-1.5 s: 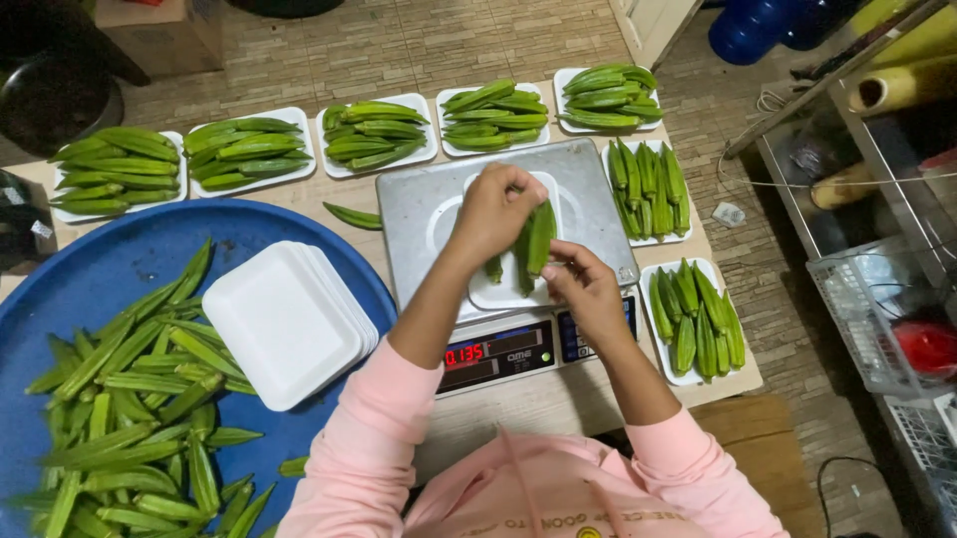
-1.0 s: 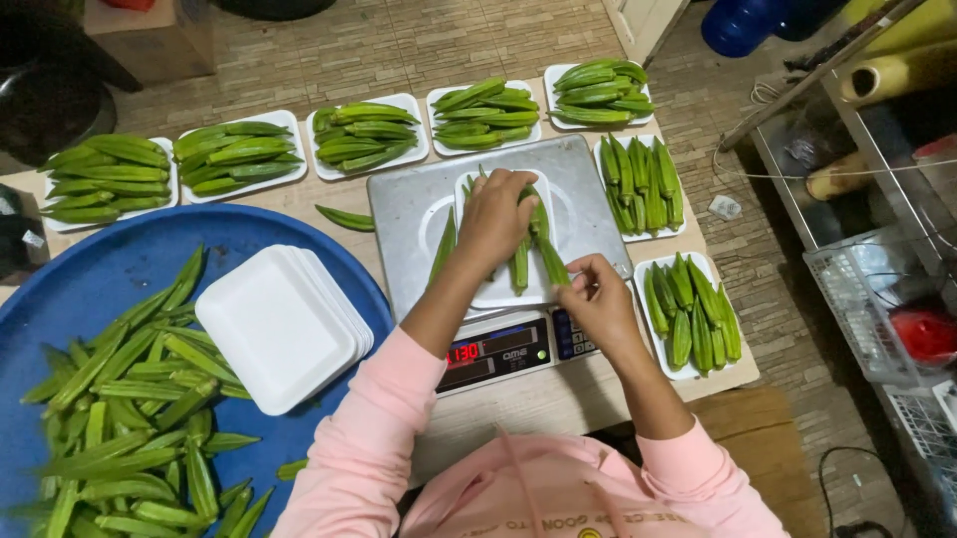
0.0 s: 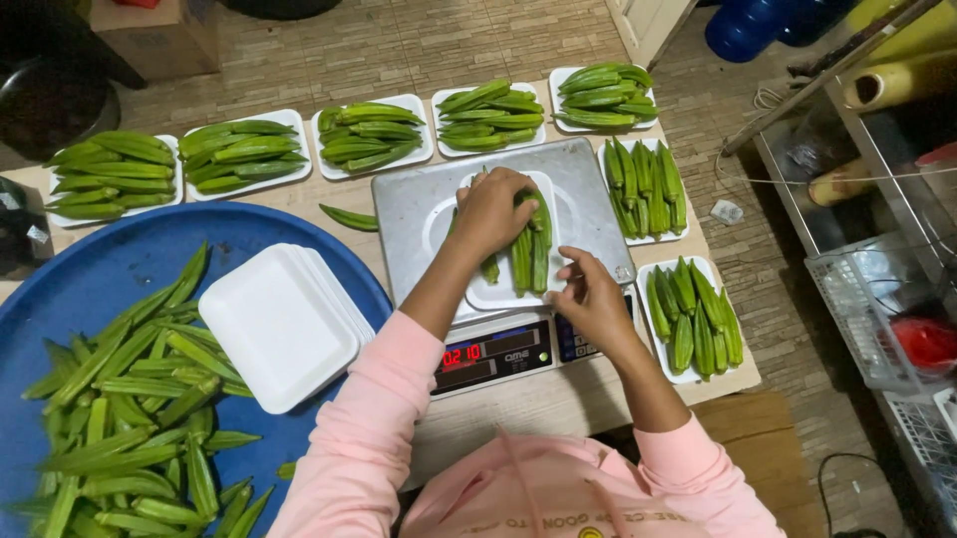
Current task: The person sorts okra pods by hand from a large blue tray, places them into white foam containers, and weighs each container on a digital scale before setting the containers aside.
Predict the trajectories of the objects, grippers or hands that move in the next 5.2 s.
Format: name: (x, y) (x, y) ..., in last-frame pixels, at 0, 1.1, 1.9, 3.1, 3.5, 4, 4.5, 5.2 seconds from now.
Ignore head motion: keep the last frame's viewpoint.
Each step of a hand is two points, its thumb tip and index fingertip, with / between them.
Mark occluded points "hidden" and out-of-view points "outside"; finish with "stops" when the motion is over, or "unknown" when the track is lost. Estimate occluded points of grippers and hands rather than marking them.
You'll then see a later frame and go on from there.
handful of okra pods: (456, 224) (483, 214) (489, 223) stops
short okra pod: hidden hidden hidden (307, 457) (316, 455) (311, 463) (305, 466) (400, 344)
pair of short okra pods: hidden hidden hidden hidden hidden (160, 473) (186, 471) (365, 374)
left hand: (530, 203)/(534, 191) (509, 247)/(491, 233) (439, 336)/(439, 332) (223, 492)/(188, 498) (206, 482)/(136, 499) (183, 480)/(90, 476) (217, 476)/(180, 462) (385, 380)/(373, 375)
right hand: (549, 299)/(561, 254) (545, 273)/(538, 260) (478, 343)/(499, 348) (323, 466)/(304, 451) (332, 467)/(315, 449) (330, 470)/(319, 452) (311, 453)/(294, 435) (404, 352)/(399, 345)

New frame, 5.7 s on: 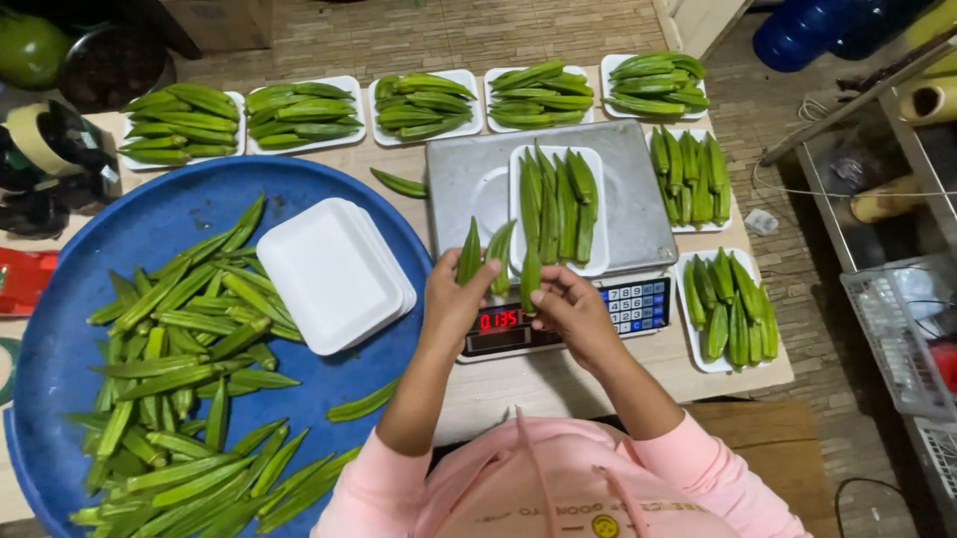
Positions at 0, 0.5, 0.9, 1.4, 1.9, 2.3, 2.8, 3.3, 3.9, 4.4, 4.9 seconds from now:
short okra pod: (531, 279) (603, 230) stops
pair of short okra pods: (483, 256) (509, 220) (507, 220) (498, 216) (499, 215) (519, 179) (556, 167) (537, 167) (539, 179) stops
left hand: (499, 264)/(483, 255) (535, 237)/(505, 227) (524, 239)/(508, 234) (523, 235)/(507, 227) (524, 230)/(506, 222) (526, 194)/(513, 183) (557, 168)/(549, 178) (539, 152)/(527, 153) (535, 165)/(528, 167) (506, 162)/(502, 159) (331, 328)/(328, 320)
right hand: (535, 294)/(533, 278) (599, 251)/(611, 236) (607, 255)/(610, 242) (602, 261)/(609, 234) (604, 261)/(615, 230) (617, 255)/(630, 224) (627, 255)/(637, 227) (625, 255)/(628, 233) (623, 257)/(624, 236) (640, 247)/(645, 230) (541, 255)/(540, 256)

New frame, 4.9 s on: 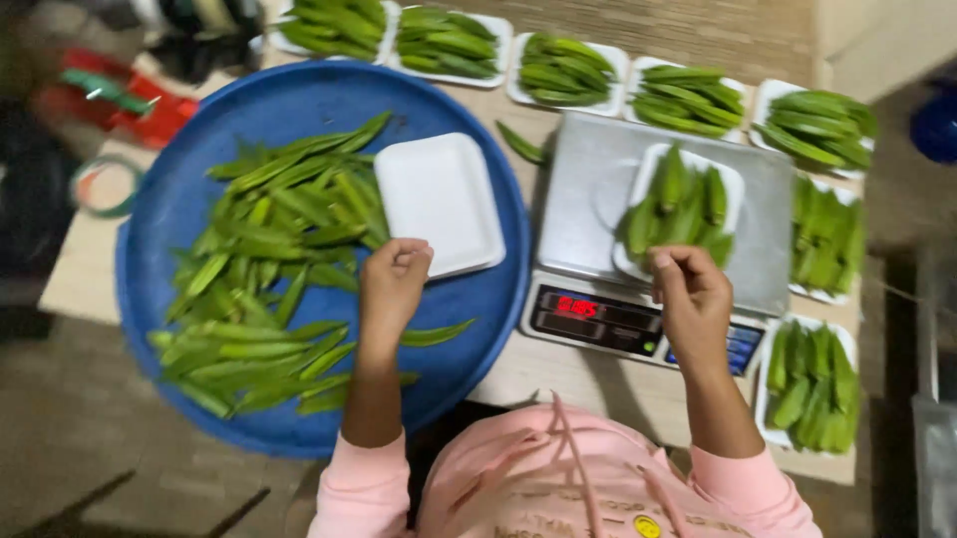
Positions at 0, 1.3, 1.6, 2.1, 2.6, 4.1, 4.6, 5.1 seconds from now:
small okra pod: hidden (368, 290) (359, 294) (411, 319) (484, 343) (731, 219) (732, 206) (743, 202)
pair of small okra pods: hidden (310, 321) (298, 272) (312, 273) (413, 290) (738, 173) (739, 168) (746, 154)
left hand: (424, 255)/(422, 247) (320, 333)/(310, 311) (305, 284)/(294, 258) (316, 289)/(307, 268) (427, 299)/(426, 279) (708, 177)/(696, 175) (712, 183)/(697, 177) (730, 182)/(709, 172)
right hand: (659, 258)/(657, 258) (357, 298)/(366, 286) (374, 297)/(378, 289) (424, 293)/(412, 289) (473, 341)/(462, 312) (709, 255)/(730, 238) (698, 242)/(720, 229) (762, 232)/(783, 221)

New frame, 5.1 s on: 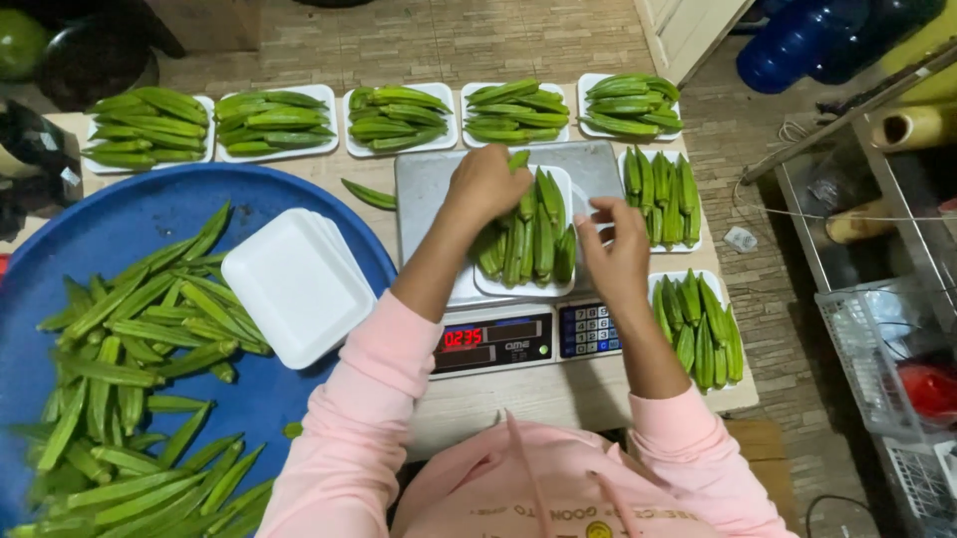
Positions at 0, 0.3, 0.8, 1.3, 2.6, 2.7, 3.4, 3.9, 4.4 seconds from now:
pair of small okra pods: (517, 161) (542, 216) (566, 182) (514, 154) (347, 264) (328, 279) (350, 391) (332, 409) (332, 409)
left hand: (528, 185)/(515, 179) (531, 232)/(538, 197) (538, 182)/(529, 171) (525, 184)/(508, 183) (371, 268)/(360, 248) (355, 284)/(345, 269) (375, 398)/(353, 373) (488, 247)/(471, 233) (480, 247)/(470, 237)
right hand: (577, 218)/(590, 203) (555, 239)/(561, 195) (575, 223)/(582, 209) (555, 224)/(556, 207) (392, 268)/(389, 267) (385, 275)/(377, 267) (595, 245)/(589, 233) (568, 272)/(577, 250) (569, 270)/(576, 246)

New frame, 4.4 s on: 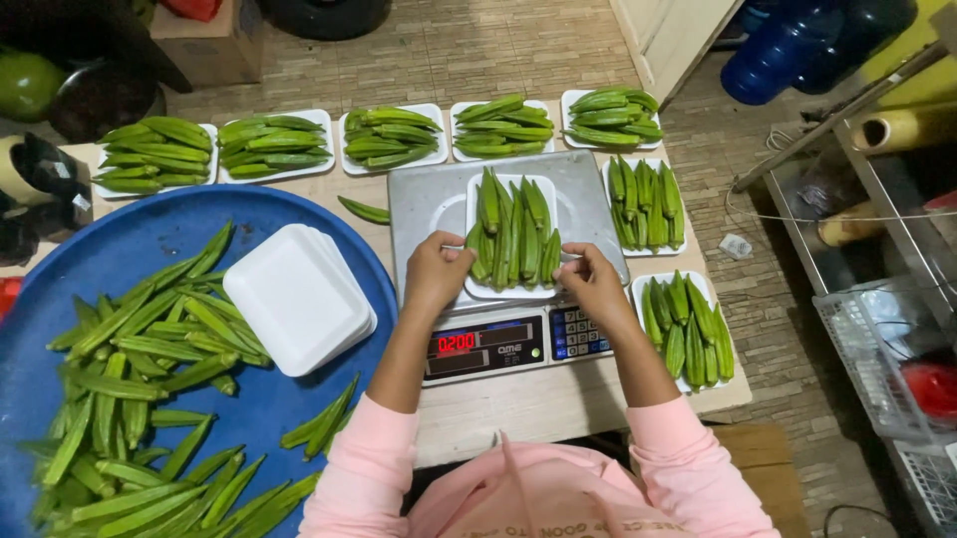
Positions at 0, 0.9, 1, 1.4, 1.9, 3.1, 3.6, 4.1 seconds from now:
white foam tray of okra: (513, 235) (527, 241) (545, 240) (690, 259) (730, 300) (418, 249) (330, 225) (311, 213)
short okra pod: (550, 257) (565, 264) (582, 264) (733, 288) (771, 334) (479, 272) (384, 253) (347, 259)
left hand: (470, 253)/(461, 244) (475, 269)/(479, 243) (491, 271)/(495, 244) (625, 291)/(628, 259) (667, 327)/(671, 294) (363, 302)/(365, 258) (249, 284)/(265, 259) (285, 276)/(277, 257)
right hand: (557, 273)/(563, 250) (582, 253)/(572, 244) (598, 254)/(588, 245) (753, 274)/(737, 266) (776, 322)/(769, 310) (490, 234)/(465, 217) (416, 225)/(396, 206) (377, 236)/(371, 219)

